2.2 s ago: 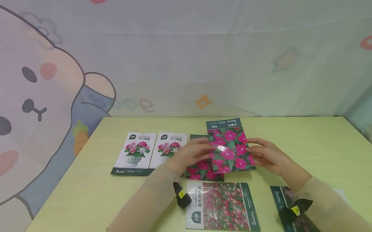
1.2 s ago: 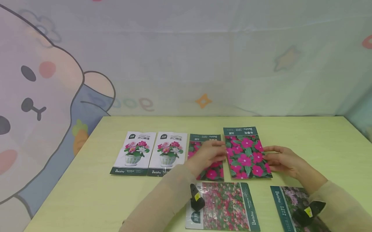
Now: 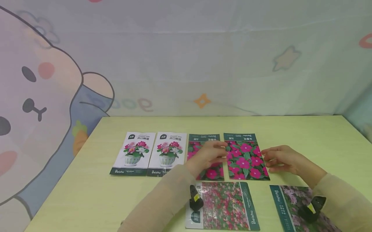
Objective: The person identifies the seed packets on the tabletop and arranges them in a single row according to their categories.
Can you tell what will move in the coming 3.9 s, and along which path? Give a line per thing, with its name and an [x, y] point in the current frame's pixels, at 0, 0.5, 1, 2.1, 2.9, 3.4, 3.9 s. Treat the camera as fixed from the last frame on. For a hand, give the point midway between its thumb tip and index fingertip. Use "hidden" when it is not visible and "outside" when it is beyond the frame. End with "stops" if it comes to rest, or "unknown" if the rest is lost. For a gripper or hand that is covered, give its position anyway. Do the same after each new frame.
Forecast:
seed packet with mixed red and pink flowers: [221, 206] [221, 206] [221, 206] [221, 206] [215, 202] [218, 196] [225, 181]
left hand: [224, 147] [213, 148] [189, 166] [187, 186] [198, 170] [203, 162] [205, 152]
right hand: [256, 153] [257, 152] [262, 160] [250, 181] [242, 182] [233, 183] [236, 171]

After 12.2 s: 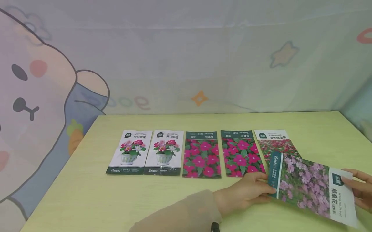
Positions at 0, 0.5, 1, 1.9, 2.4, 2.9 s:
seed packet with purple flowers: [312, 189] [298, 180] [294, 181] [304, 157] [311, 154] hidden
left hand: [265, 178] [258, 160] [257, 155] [279, 163] [284, 160] unknown

